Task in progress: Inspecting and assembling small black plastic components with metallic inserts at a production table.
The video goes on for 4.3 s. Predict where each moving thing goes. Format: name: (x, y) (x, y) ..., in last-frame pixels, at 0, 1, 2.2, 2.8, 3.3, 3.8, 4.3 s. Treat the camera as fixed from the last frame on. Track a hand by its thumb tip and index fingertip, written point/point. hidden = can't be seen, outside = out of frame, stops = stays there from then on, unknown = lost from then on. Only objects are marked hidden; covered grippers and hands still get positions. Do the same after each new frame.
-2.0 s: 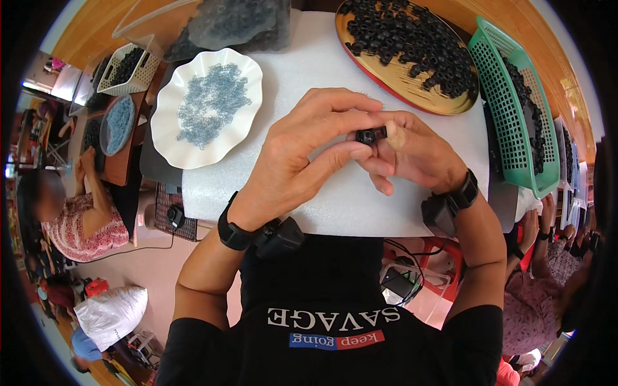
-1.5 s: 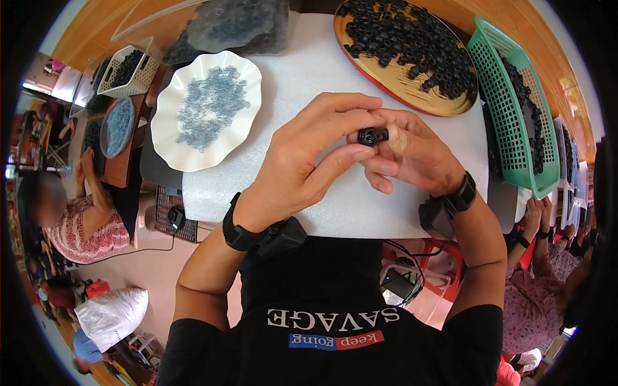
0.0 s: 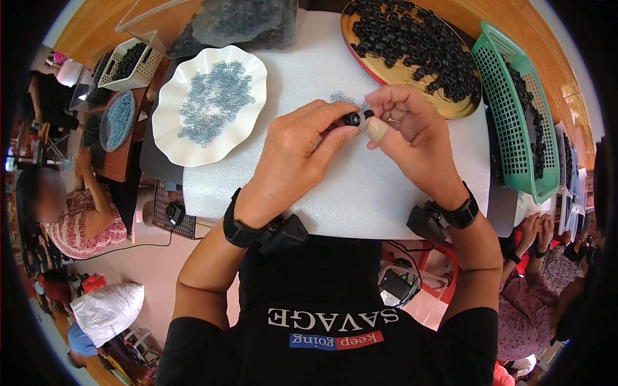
black round plastic cap: (351, 120) (353, 118) (353, 119) (352, 123) (366, 127) (372, 122) (389, 128)
small black plastic plug: (369, 115) (364, 119) (364, 120) (363, 124) (378, 127) (384, 123) (402, 134)
left hand: (352, 133)/(353, 114) (353, 133)/(355, 113) (350, 132)/(353, 112) (353, 136)/(355, 117) (362, 142)/(369, 118) (369, 137)/(377, 113) (380, 133)/(402, 108)
right hand: (370, 129)/(367, 106) (376, 125)/(367, 112) (375, 122)/(366, 116) (376, 126)/(368, 118) (387, 122)/(376, 123) (394, 117)/(386, 120) (411, 127)/(376, 132)

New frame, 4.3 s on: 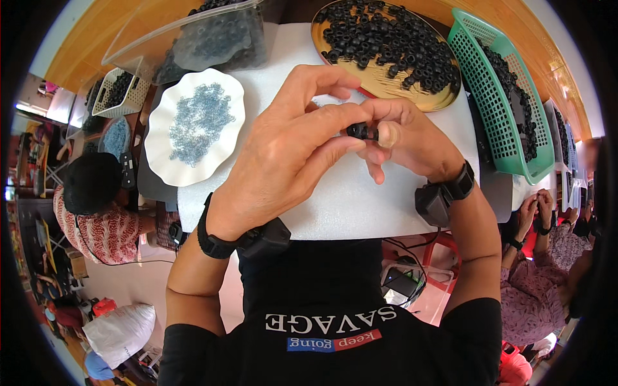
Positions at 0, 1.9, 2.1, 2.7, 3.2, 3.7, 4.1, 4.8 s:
black round plastic cap: (357, 130) (354, 109) (351, 103) (358, 114) (371, 140) (375, 139) (367, 116) (367, 105)
small black plastic plug: (373, 134) (365, 108) (361, 100) (370, 112) (384, 139) hidden hidden hidden
left hand: (349, 136)/(366, 109) (351, 119)/(367, 88) (348, 114)/(359, 84) (352, 124)/(368, 90) (369, 152)/(387, 119) (376, 155)/(388, 120) (374, 132)/(387, 91) (364, 133)/(365, 79)
right hand: (378, 126)/(349, 135) (376, 110)/(363, 121) (370, 107)/(363, 104) (378, 110)/(367, 110) (392, 141)/(354, 136) (395, 138)/(347, 133) (390, 107)/(357, 120) (370, 123)/(368, 93)

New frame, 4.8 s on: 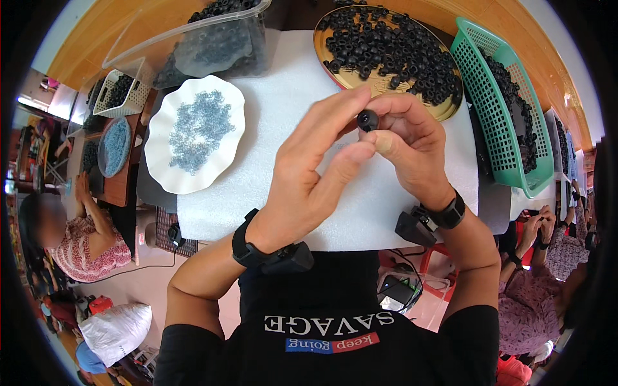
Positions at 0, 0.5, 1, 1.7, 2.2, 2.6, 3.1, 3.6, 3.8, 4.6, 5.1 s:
black round plastic cap: (367, 120) (365, 129) (368, 115) (361, 131) (361, 126) (485, 48) hidden hidden hidden hidden hidden
black round plastic cap: hidden hidden hidden hidden hidden hidden hidden hidden hidden (319, 147) (293, 157)
left hand: (363, 149)/(365, 94) (344, 137)/(371, 110) (343, 131)/(366, 90) (395, 161)/(382, 105) (389, 146)/(379, 99) (379, 151)/(350, 67) (349, 147)/(360, 133) (303, 177)/(316, 169) (302, 178)/(316, 168) (304, 155)/(311, 140) (293, 168)/(294, 142)
right hand: (369, 138)/(368, 107) (366, 146)/(358, 106) (368, 131)/(353, 109) (359, 150)/(347, 126) (361, 137)/(349, 116) (492, 70)/(480, 40) (516, 65)/(502, 45) (431, 68)/(426, 71) (414, 92)/(412, 87) (332, 167)/(325, 141) (405, 133)/(401, 104)

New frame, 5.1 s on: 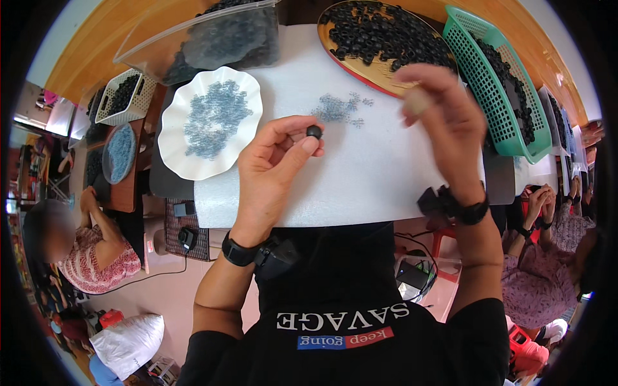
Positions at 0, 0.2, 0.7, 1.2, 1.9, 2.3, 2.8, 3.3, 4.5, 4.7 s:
black round plastic cap: (314, 132) (302, 140) (308, 145) (305, 143) (305, 143) (305, 143) (312, 144) (329, 112) hidden hidden
tiny bluish insert: hidden hidden hidden hidden (369, 106) (366, 106) (365, 110) (347, 113) stops
left hand: (315, 142)/(313, 119) (300, 147)/(299, 128) (304, 152)/(302, 137) (305, 153)/(304, 132) (304, 153)/(304, 133) (304, 154)/(304, 133) (308, 150)/(315, 135) (341, 126)/(343, 106) (341, 124)/(342, 112) (339, 123)/(339, 111)
right hand: (415, 102)/(409, 76) (490, 79)/(483, 56) (384, 106)/(381, 98) (381, 106)/(376, 98) (391, 100)/(389, 93) (381, 107)/(376, 102) (379, 117)/(377, 110) (361, 114)/(351, 112) (360, 118)/(351, 112) (363, 118)/(353, 108)

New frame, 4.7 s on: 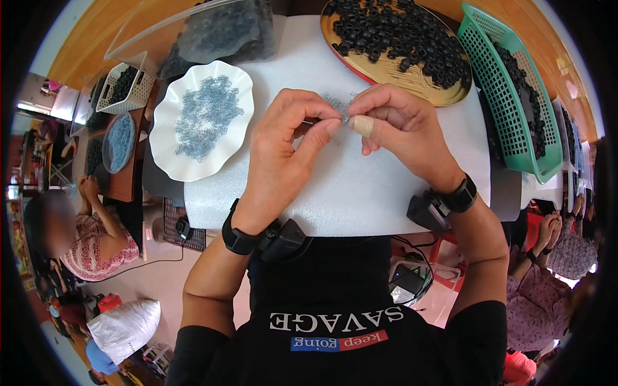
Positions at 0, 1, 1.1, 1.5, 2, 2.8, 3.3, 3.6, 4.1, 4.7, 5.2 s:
black round plastic cap: hidden (293, 146) (294, 147) (302, 138) (334, 133) (348, 130) (347, 124) (349, 130) (344, 134) (323, 137) (328, 136)
left hand: (334, 128)/(335, 115) (290, 153)/(295, 132) (292, 156)/(296, 133) (299, 149)/(303, 123) (332, 144)/(333, 118) (348, 143)/(351, 110) (341, 130)/(339, 101) (340, 133)/(346, 113) (337, 138)/(347, 127) (318, 142)/(324, 130) (323, 142)/(329, 130)
right hand: (361, 125)/(351, 112) (347, 147)/(346, 139) (350, 145)/(344, 137) (349, 145)/(336, 139) (363, 124)/(351, 117) (360, 133)/(359, 122) (363, 130)/(350, 107) (358, 144)/(347, 125) (369, 119)/(355, 110) unknown

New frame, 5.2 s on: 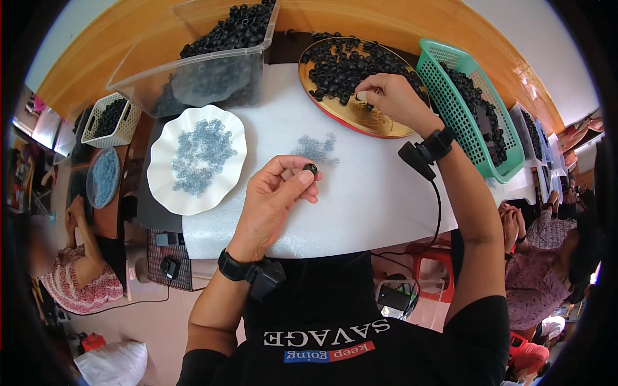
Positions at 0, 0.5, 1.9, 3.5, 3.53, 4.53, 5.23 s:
black round plastic cap: (310, 170) (309, 171) (308, 169) (318, 178) (320, 179) (332, 163) (358, 105)
small black plastic plug: hidden hidden (316, 164) (328, 178) (329, 178) (342, 160) hidden
left hand: (307, 175)/(311, 165) (306, 176)/(311, 165) (307, 176)/(309, 162) (317, 185)/(320, 171) (318, 185)/(322, 170) (333, 172)/(346, 147) (336, 157)/(333, 103)
right hand: (363, 93)/(361, 92) (367, 100)/(362, 97) (328, 163)/(313, 159) (331, 178)/(325, 171) (331, 178)/(323, 173) (349, 148)/(328, 172) (379, 107)/(355, 107)

